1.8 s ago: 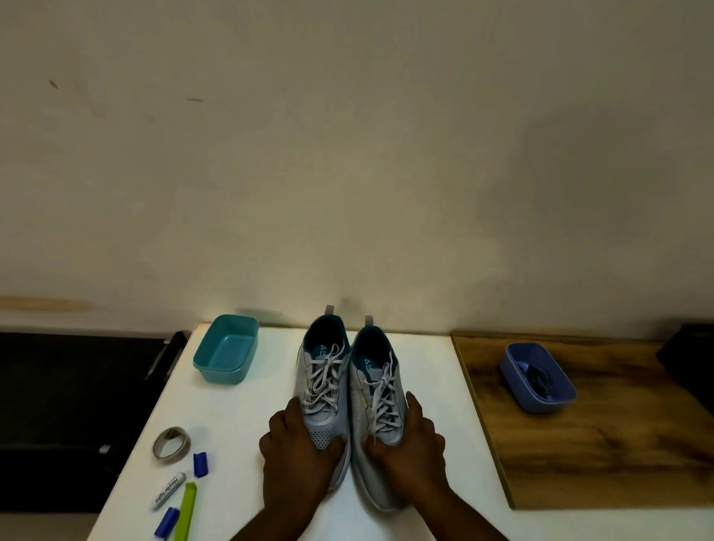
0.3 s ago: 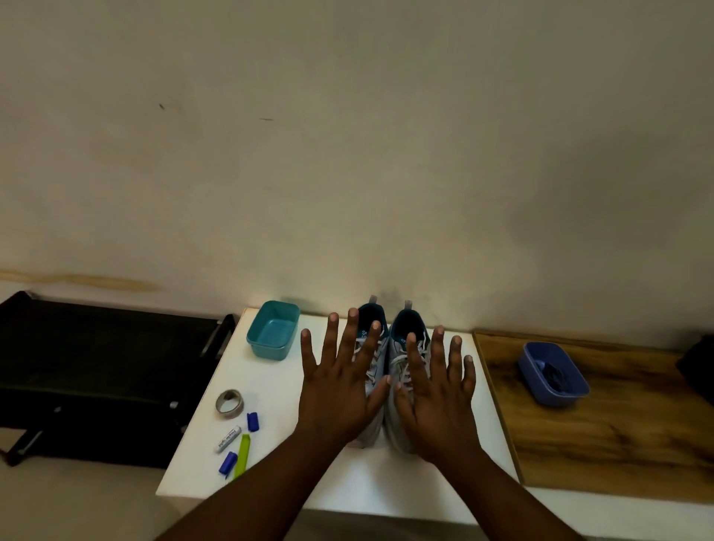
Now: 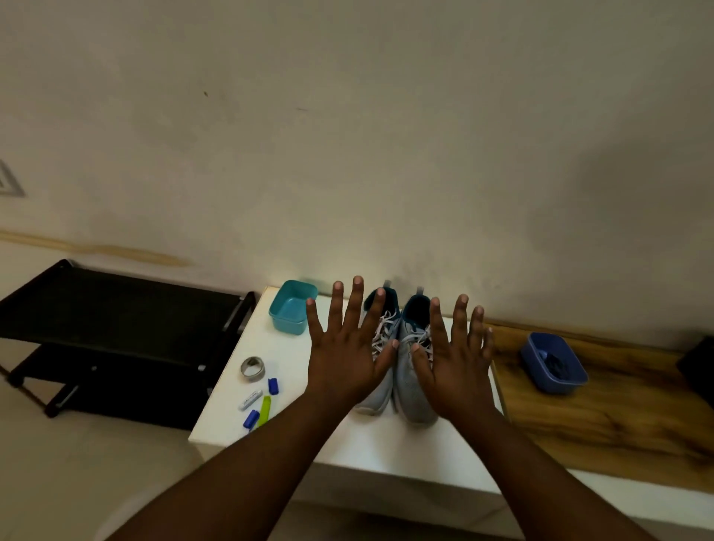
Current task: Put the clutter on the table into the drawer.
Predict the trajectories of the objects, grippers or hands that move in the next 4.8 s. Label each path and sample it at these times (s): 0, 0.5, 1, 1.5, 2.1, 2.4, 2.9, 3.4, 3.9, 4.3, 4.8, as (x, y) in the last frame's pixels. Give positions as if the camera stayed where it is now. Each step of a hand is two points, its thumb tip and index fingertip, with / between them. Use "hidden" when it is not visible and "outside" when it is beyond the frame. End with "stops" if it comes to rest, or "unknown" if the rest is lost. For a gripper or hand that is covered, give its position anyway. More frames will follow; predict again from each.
white drawer: (374, 491) (374, 491) (374, 491) (374, 491) (374, 491) (374, 491) (374, 491) (277, 528) (339, 527) (352, 530) (338, 529)
left hand: (392, 338)/(373, 289) (322, 329)/(295, 280) (252, 356)/(222, 318) (211, 385)/(188, 346) (190, 476)/(179, 450) (198, 479)/(192, 450) (195, 473)/(192, 444) (179, 475)/(189, 463) (181, 486)/(173, 487) (166, 500)/(165, 476) (209, 444)/(188, 438)
right hand: (419, 346)/(441, 303) (374, 340)/(405, 294) (278, 363)/(304, 313) (258, 393)/(284, 338) (235, 450)/(217, 425) (214, 461)/(195, 443) (201, 452)/(184, 433) (205, 463)/(187, 436) (254, 516)/(263, 506) outside (255, 501)/(258, 476)

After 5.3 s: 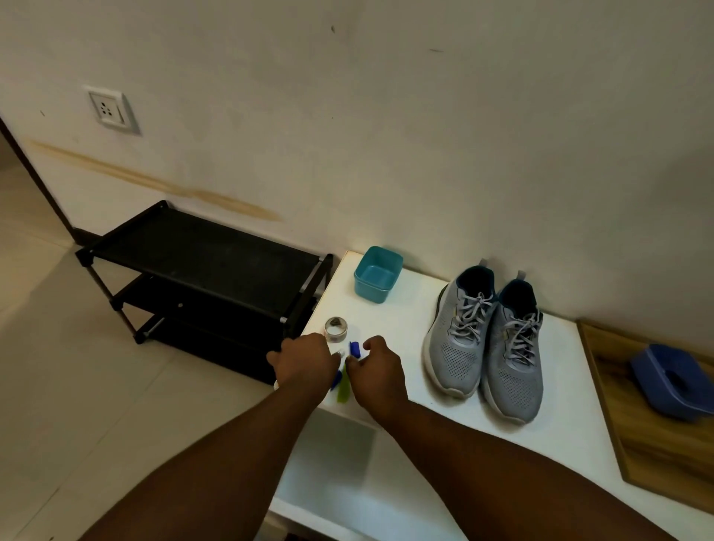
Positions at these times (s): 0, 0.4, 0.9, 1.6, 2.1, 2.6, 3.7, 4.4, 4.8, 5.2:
small tape roll: (336, 328) (336, 328) (336, 328) (336, 328) (336, 328) (336, 328) (336, 328) (336, 328) (336, 328) (352, 339)
white marker: (339, 356) (348, 358) (360, 361) (414, 479) (348, 461) stops
lime green stick: (344, 386) (351, 381) (379, 380) (440, 500) (452, 524) stops
small blue cap: (355, 349) (355, 349) (355, 349) (355, 349) (355, 349) (355, 349) hidden (408, 495) (418, 489) (418, 489)
left hand: (338, 350)/(317, 351) (334, 345)/(315, 352) (361, 356)/(341, 368) (420, 475)/(396, 485) (383, 469)/(377, 475) (351, 368)/(330, 356) (373, 485)/(368, 485) (384, 485)/(367, 472) (375, 370)/(368, 353) (350, 340)/(341, 315)
right hand: (350, 358)/(363, 348) (351, 363)/(365, 351) (376, 386)/(390, 363) (436, 502)/(442, 484) (452, 477)/(452, 467) (371, 385)/(378, 364) (420, 502)/(418, 488) (405, 503)/(400, 485) (386, 421)/(391, 379) (364, 364)/(371, 324)

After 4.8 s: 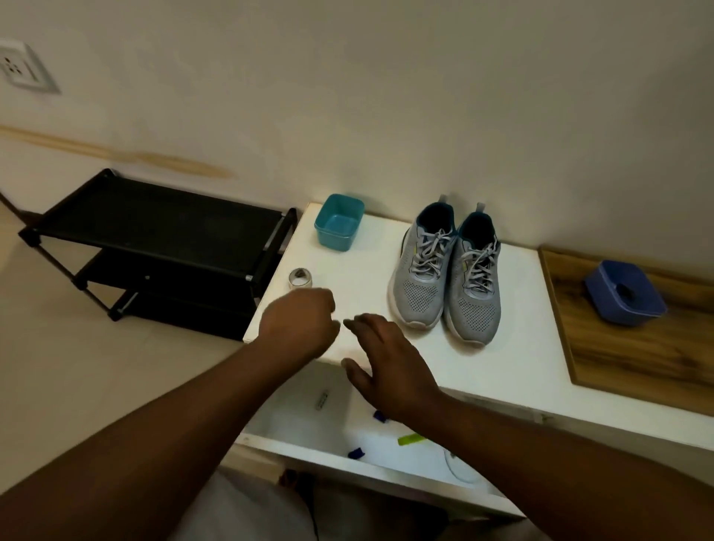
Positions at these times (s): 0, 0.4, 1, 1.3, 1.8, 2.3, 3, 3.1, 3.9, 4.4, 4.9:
white drawer: (385, 437) (385, 437) (385, 437) (385, 437) (385, 437) (389, 444) (394, 428) (395, 422) (407, 398) (428, 397) (428, 397)
small tape roll: (299, 279) (315, 287) (343, 301) (375, 384) (390, 423) (400, 428) (416, 437) (416, 437) hidden hidden hidden
left hand: (336, 312)/(328, 297) (315, 289)/(304, 266) (357, 313)/(345, 286) (392, 405)/(380, 373) (385, 435)/(364, 387) (356, 494)/(390, 415) (375, 444)/(385, 357) (376, 436)/(386, 356) (366, 396)/(374, 375) (366, 378)/(376, 369) (449, 330)/(435, 289)
right hand: (348, 356)/(350, 318) (328, 309)/(332, 270) (358, 324)/(345, 298) (391, 404)/(380, 390) (394, 427)/(389, 412) (400, 500)/(398, 458) (414, 457)/(424, 374) (416, 454)/(425, 373) (423, 412)/(430, 386) (429, 391)/(431, 378) (454, 321)/(479, 287)

